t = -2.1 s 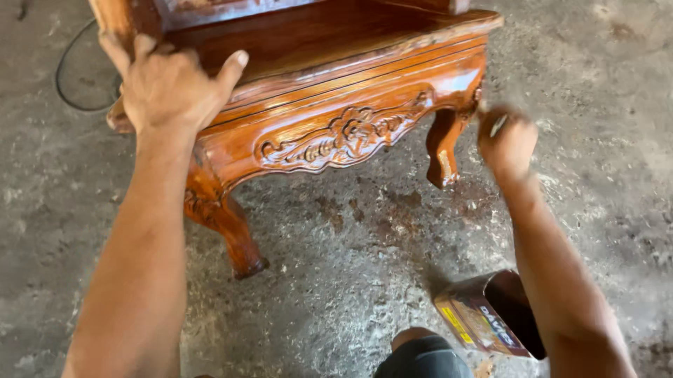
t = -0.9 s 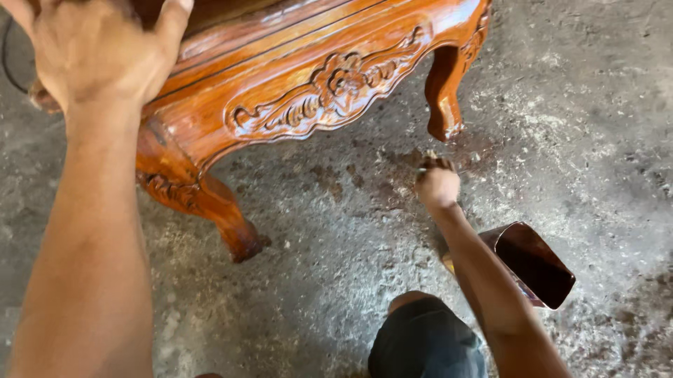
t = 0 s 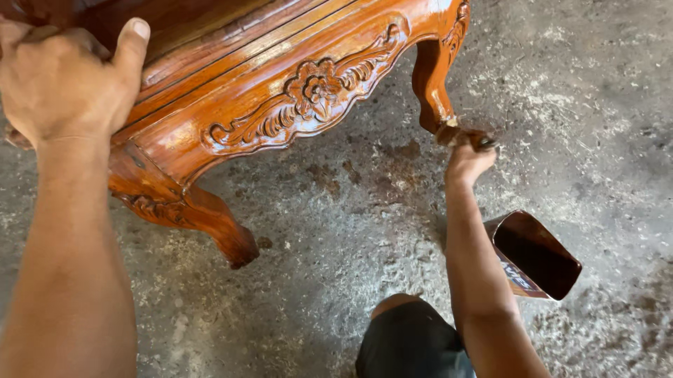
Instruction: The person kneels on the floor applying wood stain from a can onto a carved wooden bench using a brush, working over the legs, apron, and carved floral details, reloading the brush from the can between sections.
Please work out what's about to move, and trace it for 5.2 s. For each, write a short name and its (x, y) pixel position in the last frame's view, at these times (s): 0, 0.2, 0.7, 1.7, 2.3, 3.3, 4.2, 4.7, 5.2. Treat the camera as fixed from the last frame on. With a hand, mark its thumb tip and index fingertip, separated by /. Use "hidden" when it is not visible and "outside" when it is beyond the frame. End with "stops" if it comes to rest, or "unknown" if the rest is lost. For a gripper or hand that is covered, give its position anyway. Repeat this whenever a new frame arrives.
paintbrush with pale bristles: (468, 136) (478, 124) (467, 78) (422, 41) (312, 152) (307, 152) (301, 154) (259, 197) (280, 207)
left hand: (126, 51)/(96, 68) (125, 45)/(95, 66) (113, 58)/(89, 77) (144, 24)/(101, 62) (164, 18)/(125, 63) (180, 25)/(141, 74) (168, 28)/(115, 53) (171, 30)/(125, 57) unknown
right hand: (484, 119)/(481, 118) (478, 121)/(478, 116) (472, 73)/(476, 67) (416, 54)/(413, 55) (326, 160)/(319, 160) (305, 154)/(304, 147) (323, 141)/(326, 141) (257, 194)/(256, 190) (276, 201)/(280, 204)

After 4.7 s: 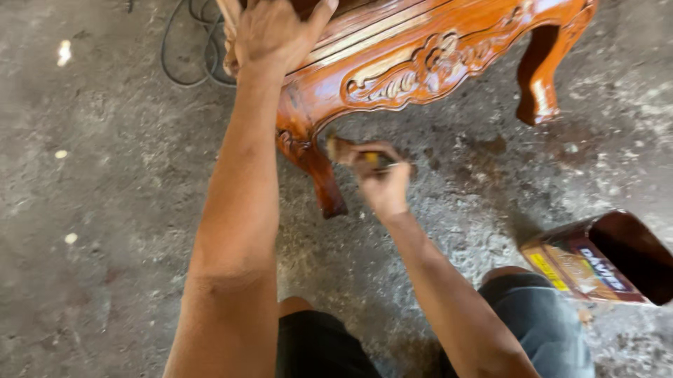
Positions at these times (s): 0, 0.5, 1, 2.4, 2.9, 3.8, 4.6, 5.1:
paintbrush with pale bristles: (363, 156) (371, 174) (374, 198) (405, 178) (462, 72) (463, 62) (491, 61) (546, 110)
right hand: (361, 154)/(362, 149) (368, 168)/(371, 172) (375, 208)/(374, 196) (400, 181)/(397, 177) (477, 84)/(472, 77) (463, 80)/(459, 75) (483, 63)/(485, 63) (538, 114)/(548, 105)

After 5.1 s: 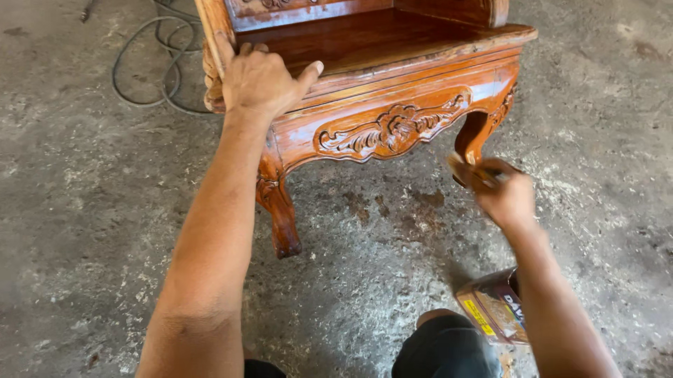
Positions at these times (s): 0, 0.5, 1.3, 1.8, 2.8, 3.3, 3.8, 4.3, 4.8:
paintbrush with pale bristles: (475, 173) (550, 304) (551, 228) (403, 132) (403, 131) (438, 147) (361, 172) (355, 173) (529, 211)
left hand: (324, 63)/(271, 74) (288, 72)/(251, 70) (302, 71)/(256, 75) (315, 69)/(265, 78) (321, 68)/(272, 83) (320, 68)/(272, 77) (319, 66)/(267, 77) (315, 68)/(264, 76) (313, 79)/(256, 78)
right hand: (469, 176)/(477, 169) (531, 303)/(531, 301) (540, 238)/(545, 231) (410, 144)/(402, 134) (421, 132)/(417, 126) (419, 148)/(420, 146) (358, 168)/(357, 165) (361, 175)/(360, 167) (518, 215)/(524, 211)

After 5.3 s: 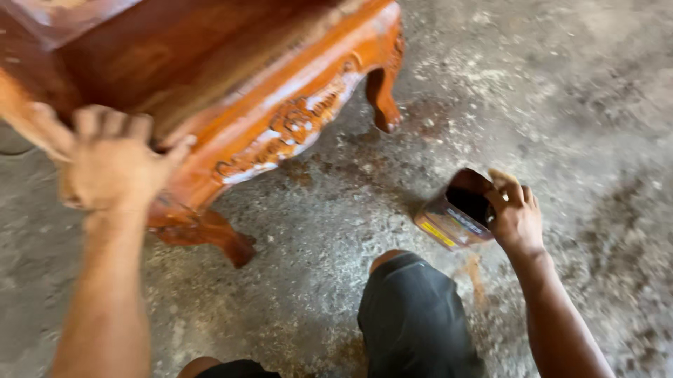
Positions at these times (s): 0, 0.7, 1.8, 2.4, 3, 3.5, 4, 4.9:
paintbrush with pale bristles: (505, 189) (497, 192) (475, 218) stops
left hand: (182, 152)/(133, 134) (263, 216)/(219, 196) outside unknown
right hand: (496, 207)/(487, 194) (474, 218)/(473, 202) outside unknown

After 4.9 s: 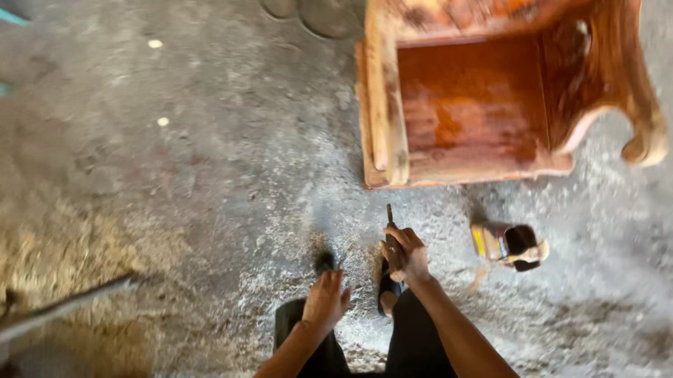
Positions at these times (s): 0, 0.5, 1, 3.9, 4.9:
chisel with dark wooden handle: (392, 239) (475, 279) (517, 248) (480, 162) (481, 163)
left hand: (354, 288)/(344, 267) (414, 206)/(382, 171) (401, 139)/(394, 125) (444, 55)/(423, 48) (441, 56)/(417, 57)
right hand: (384, 238)/(389, 225) (482, 259)/(496, 267) (518, 242)/(518, 236) (477, 140)/(485, 137) (475, 138)/(484, 134)

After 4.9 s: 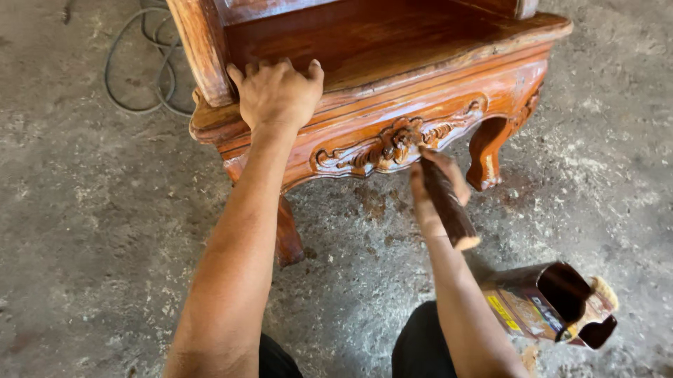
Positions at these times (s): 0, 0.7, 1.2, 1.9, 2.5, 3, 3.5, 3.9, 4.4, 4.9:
chisel with dark wooden handle: (442, 192) (443, 189) (447, 195) (448, 188) (441, 197) (462, 172) (454, 178) (465, 172) (452, 185) (435, 189)
left hand: (315, 61)/(288, 79) (318, 62)/(291, 90) (315, 62)/(291, 86) (316, 65)/(290, 87) (314, 63)/(295, 66) (316, 63)/(286, 76) (315, 65)/(294, 90) stops
right hand: (416, 161)/(424, 151) (420, 165)/(427, 150) (417, 169)/(423, 158) (423, 167)/(428, 157) (416, 172)/(420, 160) (408, 143)/(420, 134) (409, 144)/(416, 142) (416, 144)/(425, 145) (417, 142)/(424, 144) (400, 143)/(407, 145)

